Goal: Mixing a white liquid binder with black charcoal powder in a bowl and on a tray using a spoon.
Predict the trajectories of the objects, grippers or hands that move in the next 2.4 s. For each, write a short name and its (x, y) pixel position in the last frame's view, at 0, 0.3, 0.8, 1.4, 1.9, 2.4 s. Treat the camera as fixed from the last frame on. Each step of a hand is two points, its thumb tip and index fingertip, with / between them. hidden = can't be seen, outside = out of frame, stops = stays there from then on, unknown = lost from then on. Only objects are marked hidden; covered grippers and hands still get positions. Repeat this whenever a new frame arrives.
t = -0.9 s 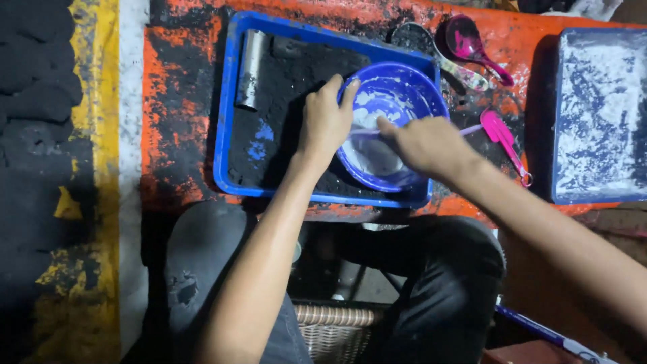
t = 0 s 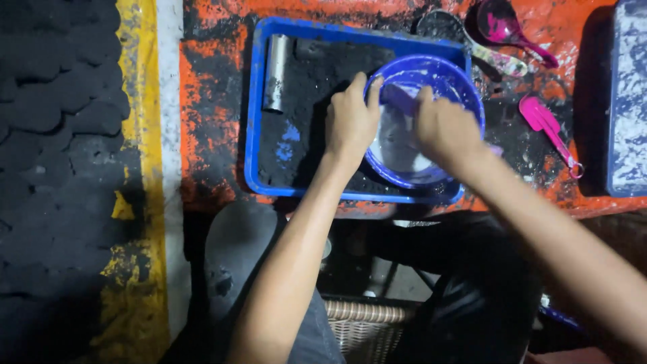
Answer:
purple plastic spatula: (441, 123) (469, 169) (440, 128) (441, 141) (503, 118) (478, 164)
right hand: (422, 112)/(425, 103) (445, 162)/(449, 155) (426, 122)/(422, 106) (419, 144)/(402, 126) (462, 100)/(476, 112) (447, 153)/(427, 142)

